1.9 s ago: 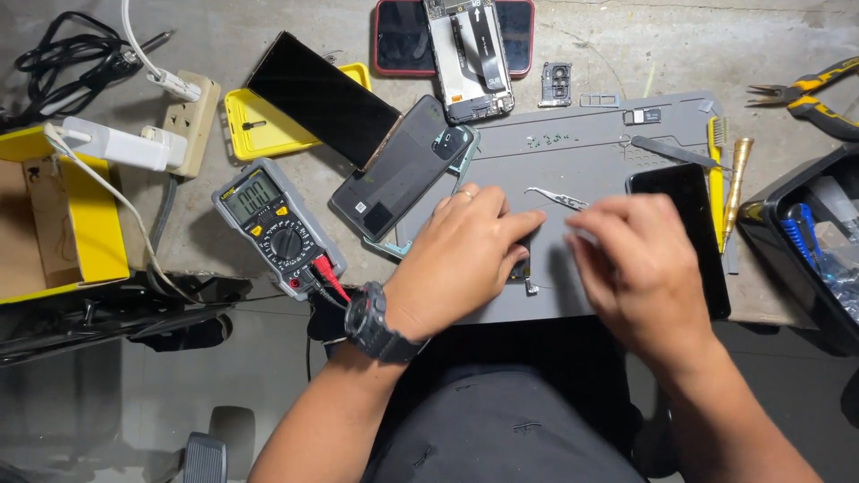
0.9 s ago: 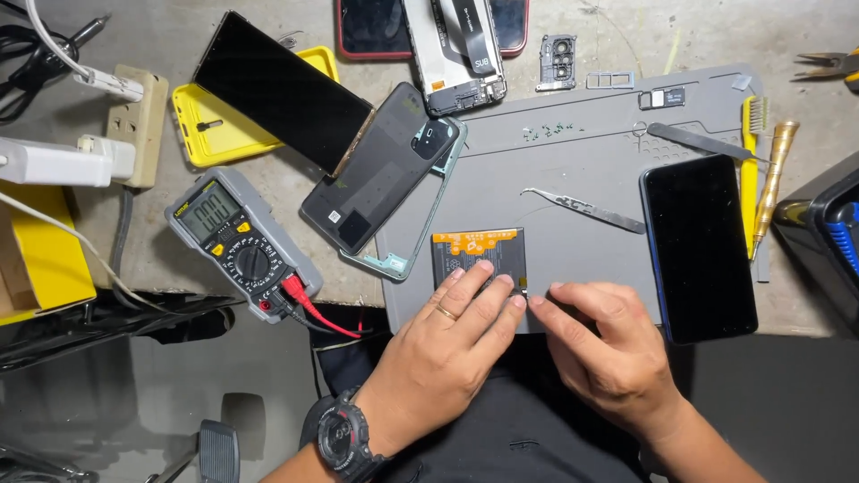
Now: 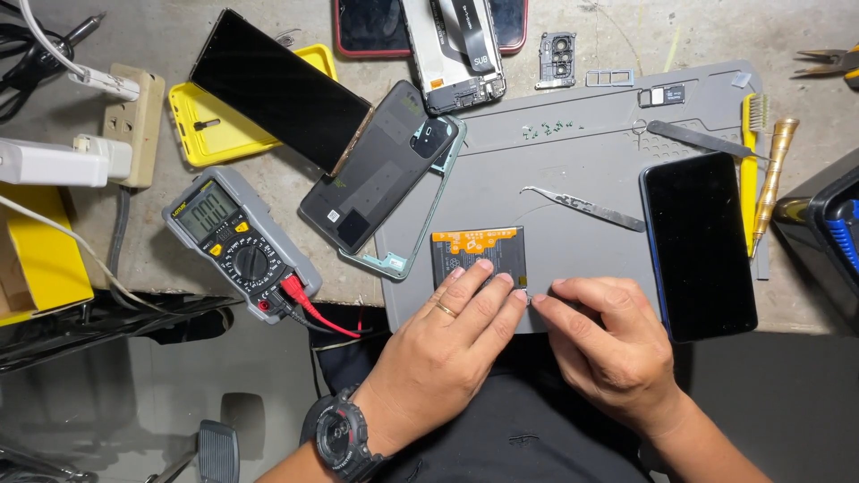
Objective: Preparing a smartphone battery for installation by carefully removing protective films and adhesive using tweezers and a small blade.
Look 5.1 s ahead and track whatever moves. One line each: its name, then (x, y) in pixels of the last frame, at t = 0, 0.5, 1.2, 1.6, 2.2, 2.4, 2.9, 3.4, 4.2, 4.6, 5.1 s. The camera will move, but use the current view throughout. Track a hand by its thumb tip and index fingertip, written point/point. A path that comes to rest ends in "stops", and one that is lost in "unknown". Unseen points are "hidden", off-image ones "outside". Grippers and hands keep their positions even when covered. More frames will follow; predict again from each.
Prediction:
right hand: (553, 308)/(539, 300) (551, 309)/(541, 299) (541, 299)/(539, 291) (546, 290)/(540, 285) (553, 293)/(539, 293) (554, 295)/(541, 295) (544, 309)/(548, 300) (543, 299)/(544, 298) stops

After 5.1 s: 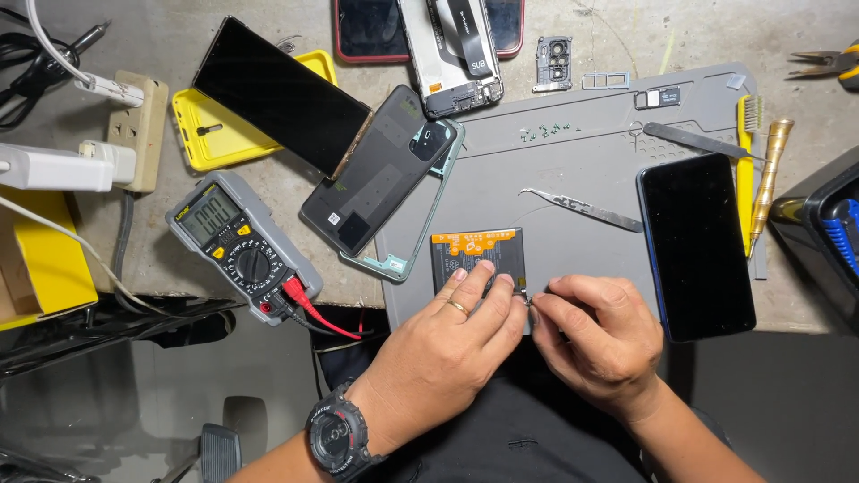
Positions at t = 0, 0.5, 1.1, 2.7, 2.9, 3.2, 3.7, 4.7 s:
left hand: (493, 322)/(518, 302) (499, 326)/(524, 296) (499, 322)/(511, 308) (620, 344)/(627, 351) (654, 356)/(663, 352) (804, 382)/(821, 364) (822, 380)/(849, 351) (815, 371)/(836, 350)
right hand: (544, 299)/(541, 301) (544, 298)/(541, 301) (543, 302)/(542, 298) outside outside outside outside outside

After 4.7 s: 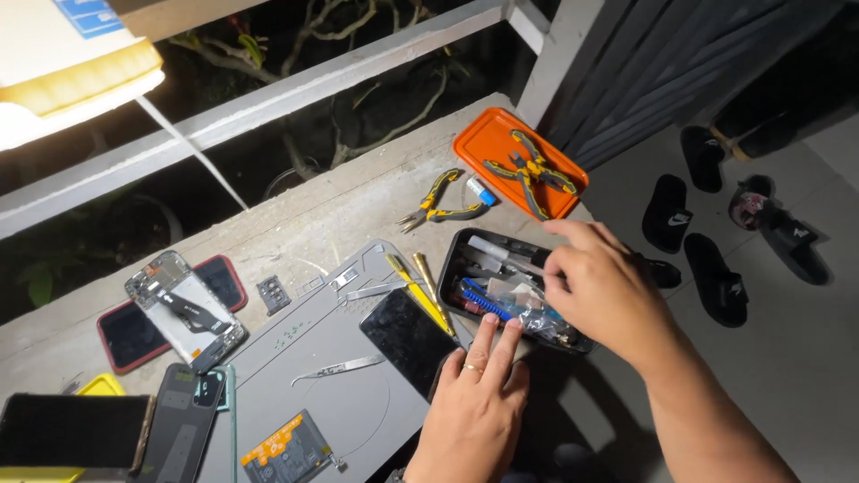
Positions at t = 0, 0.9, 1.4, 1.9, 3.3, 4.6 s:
black phone battery with orange tab: (287, 453) (287, 453) (287, 453) (287, 453) (290, 461) (308, 452)
silver craft knife: (517, 262) (412, 427) (402, 327) (381, 409) (390, 432) (381, 406)
left hand: (515, 390)/(520, 367) (349, 476)/(364, 457) outside outside outside/(311, 476) (312, 482)/(263, 462)
right hand: (557, 277)/(562, 287) (400, 454)/(381, 436) (396, 323)/(395, 335) (343, 424)/(343, 411) (361, 455)/(367, 433) (371, 435)/(361, 433)

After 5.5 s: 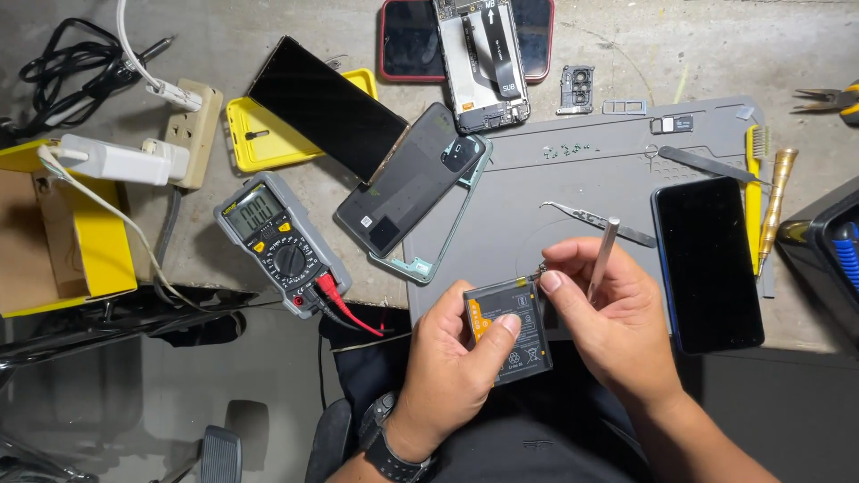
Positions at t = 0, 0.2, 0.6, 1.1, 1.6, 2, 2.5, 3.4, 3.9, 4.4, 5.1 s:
left hand: (513, 318)/(489, 332) (513, 320)/(485, 334) (513, 320)/(480, 338) (512, 322)/(478, 341) stops

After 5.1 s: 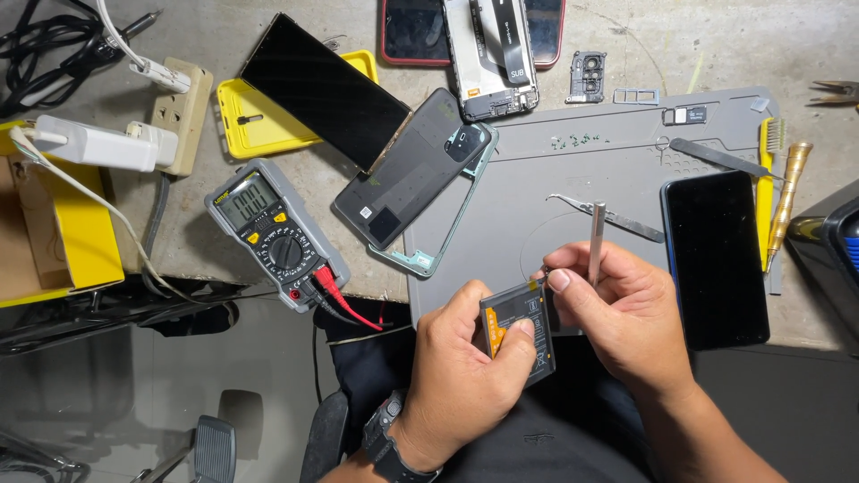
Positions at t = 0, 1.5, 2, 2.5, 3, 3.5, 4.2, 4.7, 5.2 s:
black phone battery with orange tab: (518, 334) (517, 335) (516, 336) (503, 331) (498, 327) (495, 326) (496, 311) stops
silver craft knife: (596, 247) (607, 243) (609, 243) (613, 240) (610, 247) (608, 250) (619, 254) (603, 277) (586, 301)
left hand: (526, 324)/(481, 343) (525, 324)/(489, 342) (525, 324)/(488, 341) (509, 317)/(472, 338) (503, 312)/(471, 332) (500, 307)/(466, 329) (497, 294)/(466, 312) (492, 297)/(459, 311) (491, 299)/(456, 312)
right hand: (553, 277)/(552, 264) (558, 275)/(560, 262) (560, 275)/(559, 262) (568, 274)/(566, 260) (567, 273)/(562, 262) (566, 273)/(560, 265) (624, 253)/(597, 220) outside/(573, 473) (653, 475)/(600, 432)

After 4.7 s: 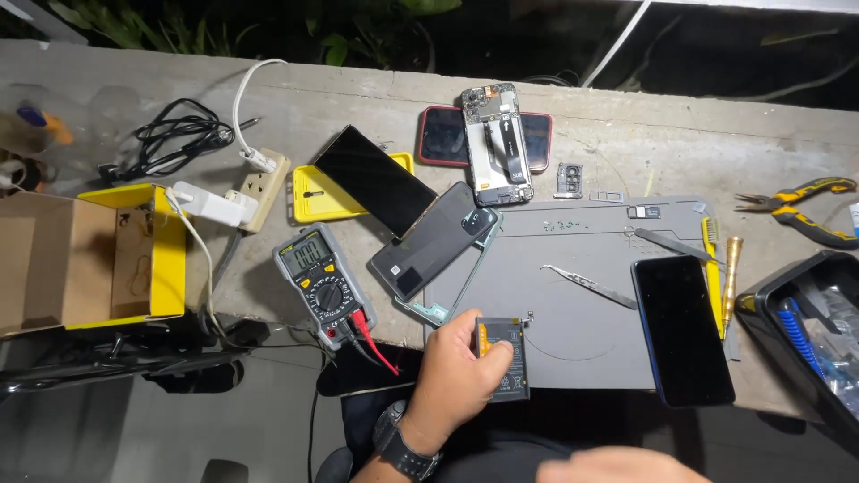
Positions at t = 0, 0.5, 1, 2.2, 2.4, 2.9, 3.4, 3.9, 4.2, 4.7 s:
black phone battery with orange tab: (502, 358) (499, 357) (502, 355) (533, 307) (528, 301) stops
silver craft knife: (588, 326) (575, 344) (561, 363) (647, 357) (655, 360) (652, 362) (646, 369) (645, 365) (640, 354) (639, 350)
left hand: (499, 345)/(470, 354) (497, 346)/(467, 355) (508, 344)/(484, 356) (536, 301)/(537, 282) (543, 319)/(541, 320) (544, 347)/(553, 341) (550, 343)/(558, 340) stops
right hand: outside outside/(591, 463) (589, 392)/(557, 352) (610, 355)/(618, 345) (611, 357)/(626, 344) (602, 360)/(621, 349) (598, 363)/(611, 354) (600, 360)/(623, 346) (596, 352)/(623, 338) (595, 349)/(622, 336)

